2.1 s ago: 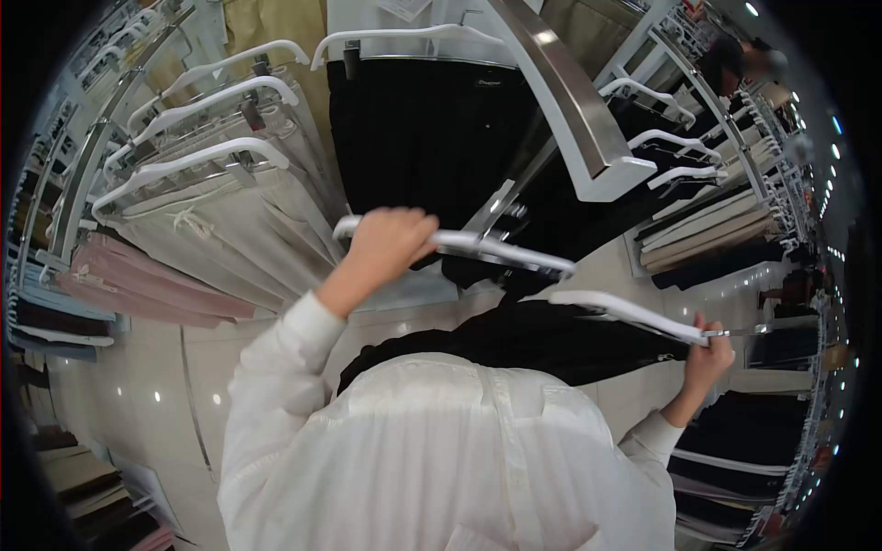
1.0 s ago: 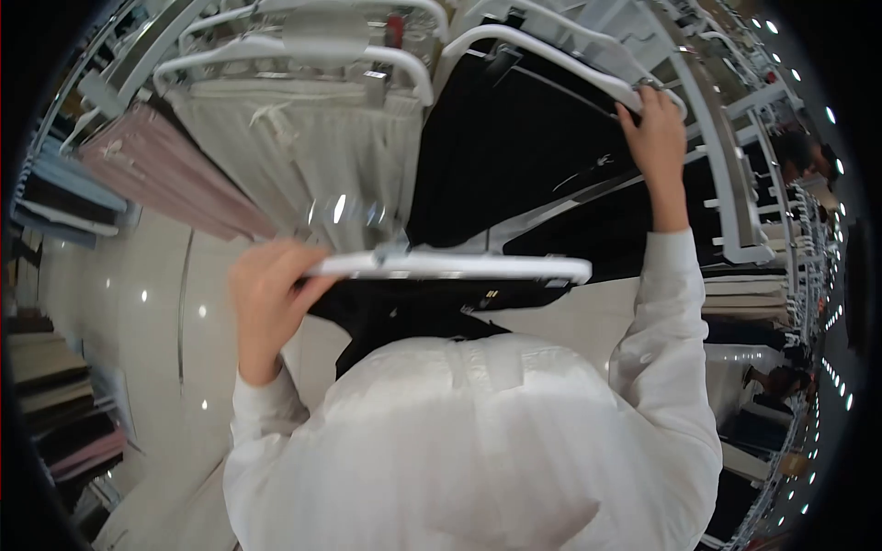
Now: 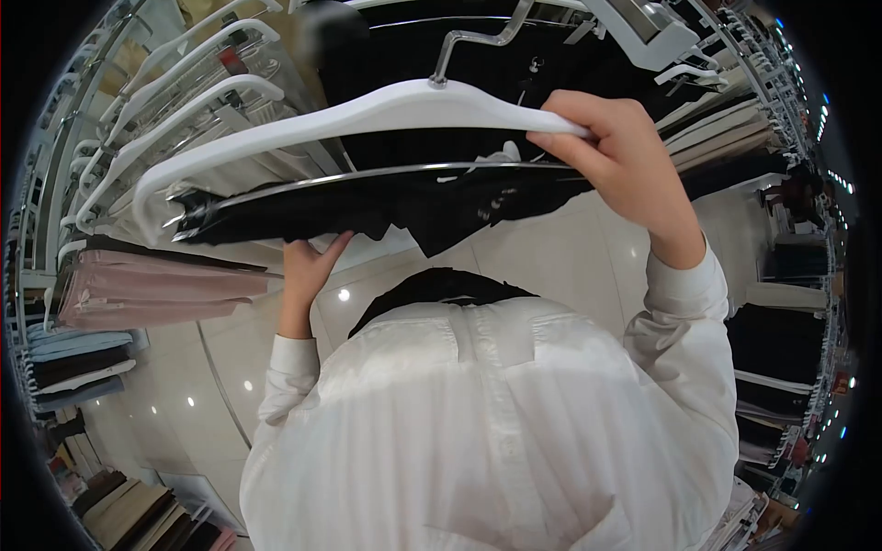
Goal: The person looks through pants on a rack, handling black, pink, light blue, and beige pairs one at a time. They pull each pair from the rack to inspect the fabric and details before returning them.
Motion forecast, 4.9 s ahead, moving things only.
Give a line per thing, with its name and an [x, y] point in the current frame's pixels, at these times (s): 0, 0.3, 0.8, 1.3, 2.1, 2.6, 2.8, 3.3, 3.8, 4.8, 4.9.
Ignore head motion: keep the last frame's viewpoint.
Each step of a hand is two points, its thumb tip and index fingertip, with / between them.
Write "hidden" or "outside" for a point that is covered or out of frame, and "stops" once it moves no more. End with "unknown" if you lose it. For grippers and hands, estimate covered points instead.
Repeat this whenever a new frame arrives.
black pants with metal charms on a white hanger: [400, 209] [326, 228] [199, 265] [175, 317] [210, 328] [221, 295] [226, 287] [225, 331] [227, 333] [250, 304] [251, 297]
left hand: [348, 233]/[325, 211] [325, 247]/[313, 228] [288, 301]/[263, 234] [287, 330]/[243, 278] [294, 335]/[279, 300] [285, 331]/[276, 307] [295, 326]/[285, 298] [298, 351]/[287, 328] [243, 360]/[267, 347] [233, 367]/[237, 350] [219, 368]/[221, 353]
right hand: [536, 136]/[549, 139] [468, 99]/[473, 92] [94, 127]/[125, 100] [111, 148]/[127, 117] [140, 215]/[140, 189] [229, 253]/[220, 252] [283, 266]/[273, 252] [261, 323]/[264, 327] [281, 348]/[274, 357] [339, 289]/[350, 274] [343, 275]/[355, 260]

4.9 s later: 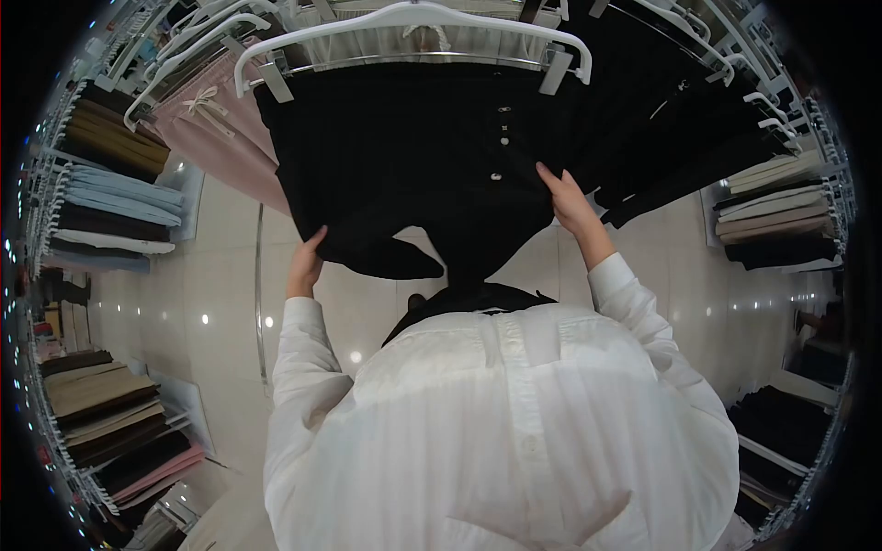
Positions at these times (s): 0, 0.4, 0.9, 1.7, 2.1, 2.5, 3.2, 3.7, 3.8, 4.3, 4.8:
black pants with metal charms on a white hanger: [420, 158] [417, 156] [413, 152] [368, 125] [352, 197] [224, 230] [115, 283] [117, 249] [117, 249] [183, 314] [379, 360]
left hand: [328, 227]/[331, 218] [325, 234]/[330, 228] [321, 228]/[324, 226] [306, 217]/[315, 210] [274, 200]/[270, 181] [179, 239]/[177, 212] [111, 271]/[110, 279] [119, 244]/[112, 247] [120, 247]/[113, 244] [175, 280]/[160, 266] [317, 259]/[290, 245]
right hand: [539, 164]/[533, 166] [535, 170]/[527, 175] [540, 188]/[544, 177] outside [431, 101]/[440, 69] [230, 185]/[226, 168] [116, 243]/[113, 237] [115, 241]/[119, 230] [111, 244]/[117, 233] [189, 302]/[196, 292] [475, 439]/[553, 426]

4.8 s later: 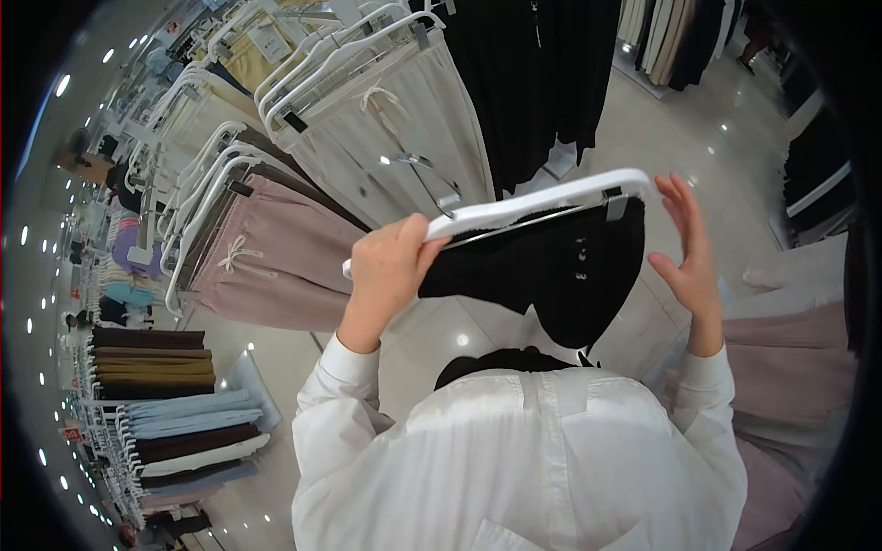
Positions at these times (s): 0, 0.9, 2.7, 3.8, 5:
black pants with metal charms on a white hanger: [537, 269] [484, 156] [641, 237] [771, 379] [703, 204]
pink drawstring cargo pants on a white hanger: [772, 496] [772, 496] [772, 496] [762, 530] [727, 364]
left hand: [444, 237]/[419, 239] [324, 199]/[321, 212] [572, 58]/[554, 69] [798, 284]/[791, 260] [786, 149]/[769, 126]
right hand: [637, 256]/[659, 189] [589, 136]/[581, 128] [652, 326]/[655, 321] unknown

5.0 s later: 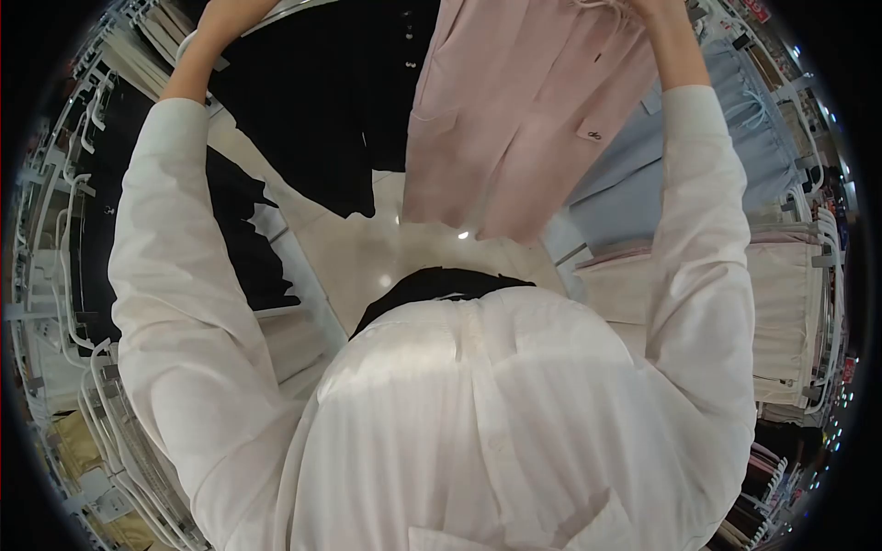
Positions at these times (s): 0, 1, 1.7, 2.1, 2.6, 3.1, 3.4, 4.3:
black pants with metal charms on a white hanger: [331, 103] [335, 122] [298, 146] [286, 154] [296, 162] [263, 182] [283, 75] [306, 120]
pink drawstring cargo pants on a white hanger: [517, 110] [480, 107] [432, 158] [419, 172] [436, 163] [386, 165] [435, 131] [507, 142]
left hand: outside outside [397, 9]/[347, 12] [365, 10]/[315, 14] [381, 33]/[326, 28] [339, 1]/outside [314, 146]/[285, 129] [239, 177]/[227, 169]
right hand: outside outside [525, 29]/outside [507, 1]/outside [521, 11]/outside [488, 11]/outside outside [694, 8]/[704, 23]

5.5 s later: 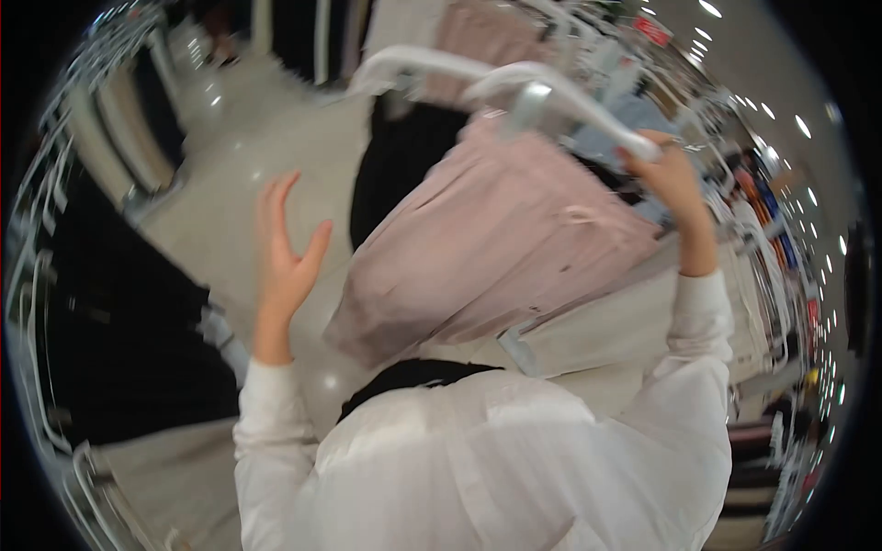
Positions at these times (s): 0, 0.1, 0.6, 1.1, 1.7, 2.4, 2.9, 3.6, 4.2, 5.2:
black pants with metal charms on a white hanger: [393, 158] [389, 192] [473, 298] [545, 295] [563, 244] [463, 268] [434, 310] [357, 357] [205, 438] [87, 309]
pink drawstring cargo pants on a white hanger: [482, 248] [496, 266] [513, 312] [531, 324] [537, 304] [608, 215] [600, 211] [589, 182] stops
left hand: [321, 220]/[295, 172] [392, 173]/[388, 96] [500, 280]/[496, 267] [521, 284]/[515, 297] [528, 246]/[521, 258] [410, 279]/[393, 285] [392, 318]/[370, 324] [327, 349]/[302, 356] [248, 498]/[212, 468] [107, 385]/[121, 388]
right hand: [621, 158]/[622, 153] [601, 180]/[601, 166] [587, 266]/[588, 255] [587, 268]/[587, 260] [611, 258]/[612, 237] [703, 144]/[698, 144] [688, 126]/[694, 125] [351, 303]/[325, 283] [168, 306]/[163, 280] [44, 260]/[49, 238]

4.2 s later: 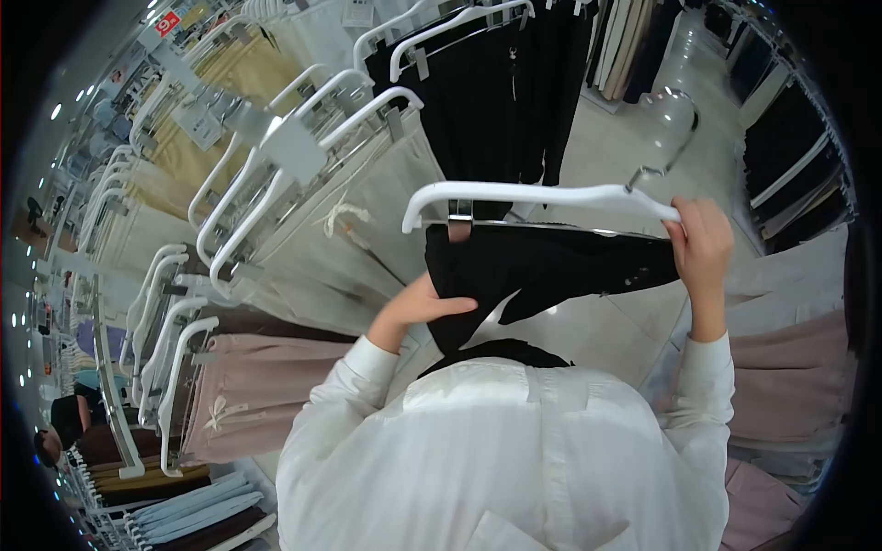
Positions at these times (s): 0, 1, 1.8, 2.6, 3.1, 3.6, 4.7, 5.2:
black pants with metal charms on a white hanger: [537, 269] [544, 106] [491, 143] [535, 143] [554, 131] [518, 130] [515, 127] [546, 153]
left hand: [470, 314]/[480, 266] [515, 131]/[510, 144] [447, 220]/[444, 221] [565, 233]/[569, 249] [613, 200]/[613, 198] [562, 174]/[560, 176] [553, 183]/[552, 192] [571, 211]/[562, 208]
right hand: [659, 218]/[677, 209] [557, 16]/[570, 14] [556, 99]/[548, 97] [632, 144]/[616, 149] [644, 205]/[620, 204] [596, 205]/[587, 218] [630, 238]/[624, 222] [770, 290]/[770, 289]

